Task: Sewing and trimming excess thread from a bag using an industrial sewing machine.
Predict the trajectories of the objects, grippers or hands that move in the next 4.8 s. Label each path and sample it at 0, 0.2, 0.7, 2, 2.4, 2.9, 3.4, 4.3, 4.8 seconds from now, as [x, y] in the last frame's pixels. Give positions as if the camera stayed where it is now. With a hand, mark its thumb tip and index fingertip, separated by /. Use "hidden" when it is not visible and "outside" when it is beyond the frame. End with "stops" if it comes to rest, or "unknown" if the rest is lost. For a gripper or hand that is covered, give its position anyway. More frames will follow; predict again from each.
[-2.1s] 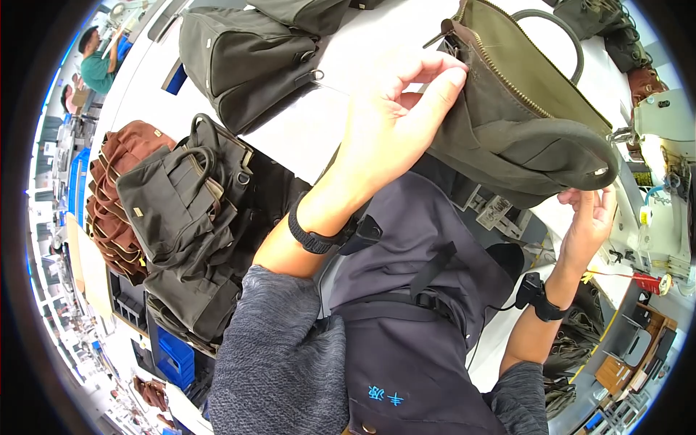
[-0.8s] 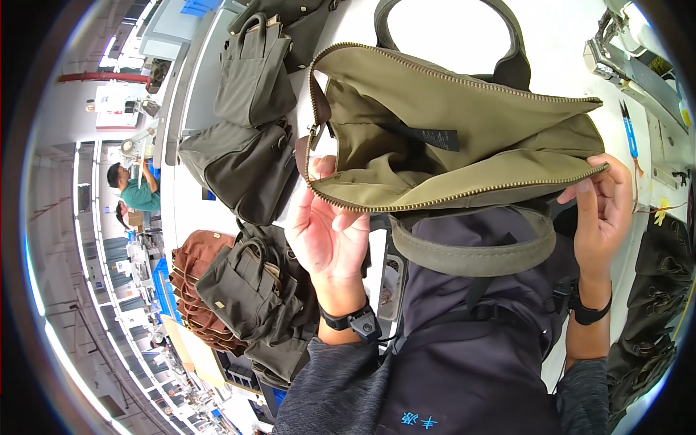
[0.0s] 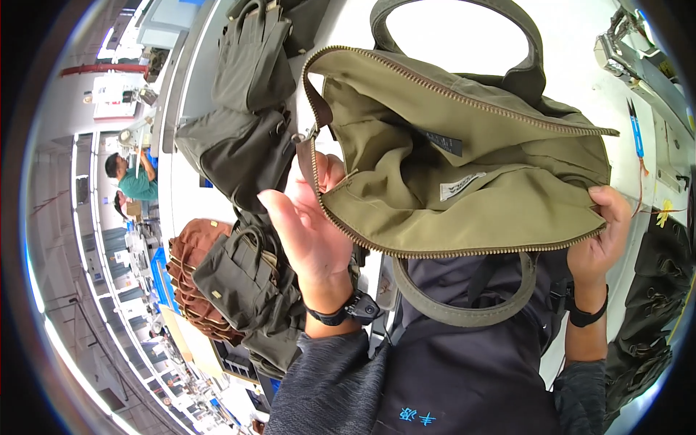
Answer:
olive green zippered handbag: [457, 163] [458, 161] [459, 160] [469, 183] [465, 175] [444, 206] [455, 286] [497, 248] [495, 252]
blue thread snips: [636, 130] [636, 130] [636, 130] [636, 130] [636, 130] [636, 130] [636, 130] [582, 164] [518, 197]
left hand: [257, 194]/[322, 171] [327, 206]/[322, 178] [343, 208]/[333, 180] [366, 223]/[349, 179] [401, 234]/[369, 185] [367, 224]/[383, 201] [377, 244]/[404, 232] [446, 184]/[459, 183] [444, 178]/[456, 177]
right hand: [576, 215]/[593, 191] [580, 212]/[601, 187] [574, 217]/[598, 185] [558, 208]/[611, 175] [563, 197]/[602, 156] [523, 241]/[544, 195] [557, 305]/[558, 286] unknown

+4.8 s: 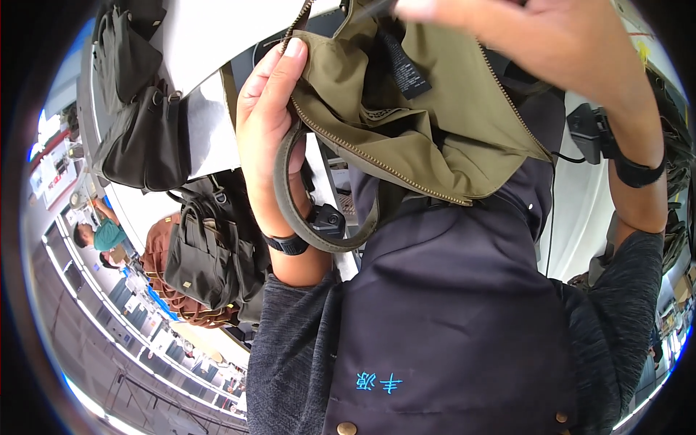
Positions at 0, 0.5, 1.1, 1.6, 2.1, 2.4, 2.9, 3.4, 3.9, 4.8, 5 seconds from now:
olive green zippered handbag: [413, 109] [415, 114] [413, 114] [415, 114] [419, 112] [419, 110] [403, 114] [397, 95] [392, 108] [382, 116] [380, 116]
blue thread snips: [383, 7] [379, 9] [386, 13] [388, 13] [395, 8] [381, 9] [440, 14] [444, 100] [415, 108] [399, 112] [398, 110]
left hand: [291, 44]/[314, 38] [290, 42]/[317, 35] [293, 42]/[318, 37] [296, 45]/[318, 37] [301, 43]/[323, 36] [297, 45]/[324, 38] [292, 52]/[317, 47] [315, 58]/[338, 44] [343, 65]/[342, 47] [350, 72]/[343, 52] [347, 70]/[342, 50]
right hand: [431, 15]/outside [396, 18]/outside [388, 34]/[379, 0] [390, 36]/outside [389, 28]/outside [388, 21]/outside [405, 16]/outside [444, 82]/[444, 102] [400, 84]/[404, 104] [384, 87]/[385, 106] [381, 88]/[384, 104]

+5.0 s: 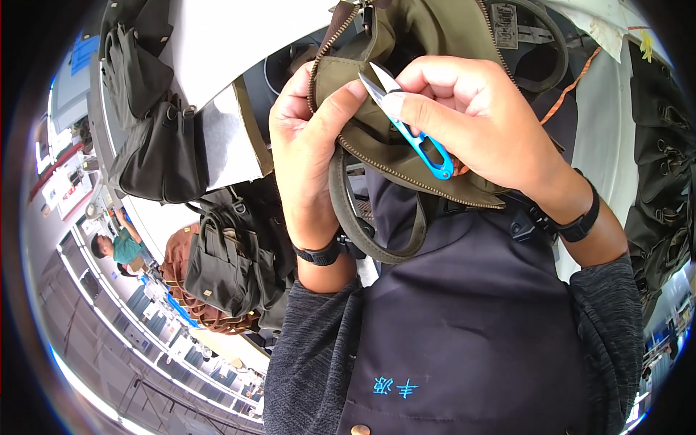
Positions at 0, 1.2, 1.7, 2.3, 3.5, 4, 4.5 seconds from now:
olive green zippered handbag: [391, 128] [430, 124] stops
blue thread snips: [408, 123] [397, 33] [400, 33] stops
right hand: [390, 102]/[395, 117] [401, 47]/[425, 34] [405, 49]/[432, 37] stops

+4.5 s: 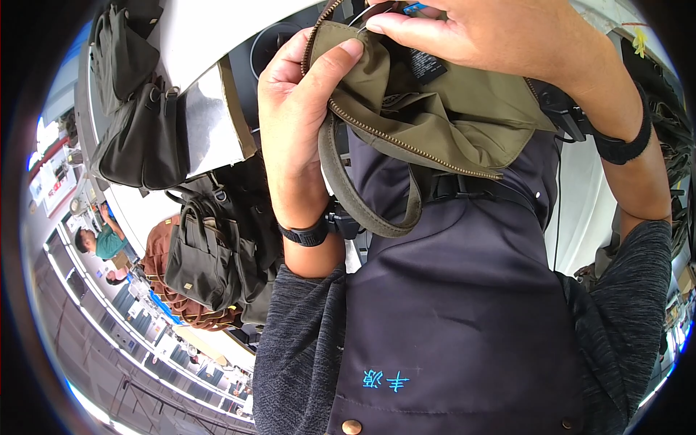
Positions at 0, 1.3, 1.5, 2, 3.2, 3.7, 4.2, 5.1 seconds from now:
blue thread snips: [397, 8] [410, 4] [406, 5] [381, 15] [406, 21] stops
left hand: [348, 47]/[350, 29] [366, 54]/[370, 36] [361, 51]/[365, 34] [365, 53]/[371, 35] [352, 50]/[358, 42] [352, 52]/[359, 41] stops
right hand: [401, 19]/[427, 6] [402, 31]/[404, 21] [395, 27]/[401, 17] [391, 26]/[411, 31] [408, 37]/[428, 23] [405, 36]/[413, 23] [409, 37]/[427, 24] [405, 40]/[403, 27]

